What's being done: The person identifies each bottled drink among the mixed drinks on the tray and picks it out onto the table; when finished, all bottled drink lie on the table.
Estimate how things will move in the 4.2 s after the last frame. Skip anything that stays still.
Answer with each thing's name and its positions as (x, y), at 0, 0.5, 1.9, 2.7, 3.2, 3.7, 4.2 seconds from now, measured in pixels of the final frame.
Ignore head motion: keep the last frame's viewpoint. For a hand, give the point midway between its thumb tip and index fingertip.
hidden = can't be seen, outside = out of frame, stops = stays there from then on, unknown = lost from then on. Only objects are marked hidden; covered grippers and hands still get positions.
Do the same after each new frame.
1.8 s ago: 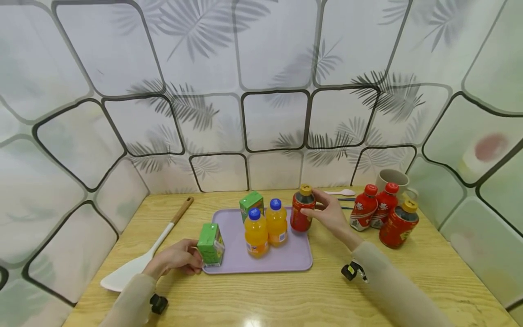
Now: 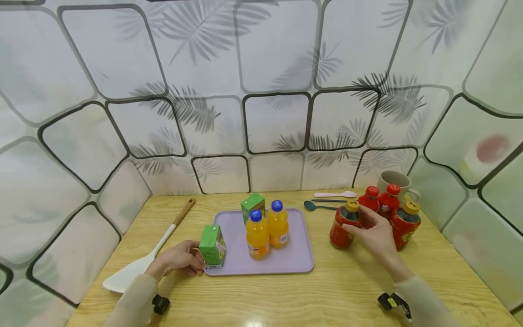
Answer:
red-labelled tea bottle with yellow cap: (345, 225) (356, 227) (370, 229) (373, 229) stops
right hand: (349, 213) (361, 215) (376, 218) (378, 216) (380, 215) (383, 214) (387, 212)

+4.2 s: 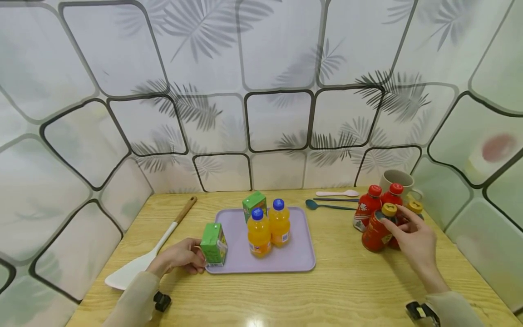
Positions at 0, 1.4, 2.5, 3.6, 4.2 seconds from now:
orange juice bottle with blue cap: (279, 223) (279, 223) (279, 223) (280, 223) (294, 224)
right hand: (389, 211) (330, 219) (289, 218) (276, 212) (291, 210)

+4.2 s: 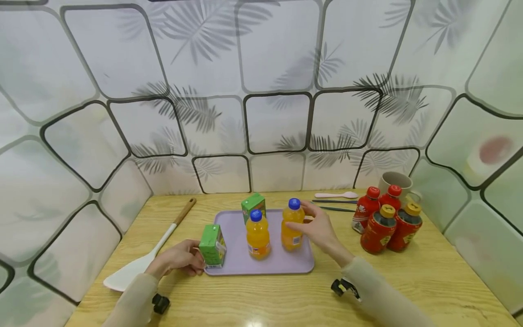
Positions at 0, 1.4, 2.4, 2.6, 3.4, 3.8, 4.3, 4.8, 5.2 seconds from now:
orange juice bottle with blue cap: (293, 225) (332, 231) (365, 235) (372, 237) (394, 246) (405, 248) (415, 251) stops
right hand: (289, 211) (331, 217) (368, 220) (377, 222) (398, 232) (412, 234) (417, 238) (414, 235) (415, 234)

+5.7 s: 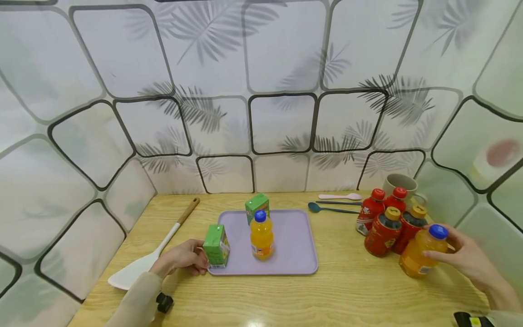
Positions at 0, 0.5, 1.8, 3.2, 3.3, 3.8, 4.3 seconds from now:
right hand: (421, 237) (425, 227) (384, 206) (311, 232) (306, 233) (285, 236) (274, 233)

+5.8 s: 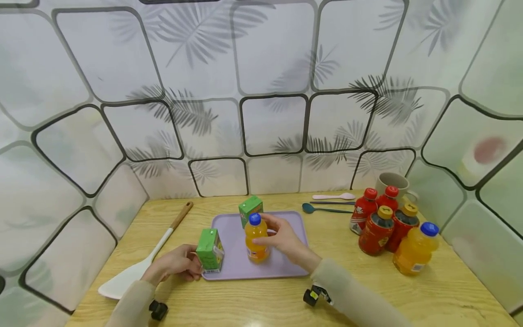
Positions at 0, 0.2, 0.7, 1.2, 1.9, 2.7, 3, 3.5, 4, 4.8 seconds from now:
orange juice bottle with blue cap: (257, 239) (259, 239) (288, 233) (319, 230) (348, 236) (370, 241) (374, 245) (378, 249) (380, 250) hidden
right hand: (253, 227) (256, 227) (285, 220) (318, 217) (350, 223) (372, 228) (378, 229) (382, 235) (385, 237) unknown

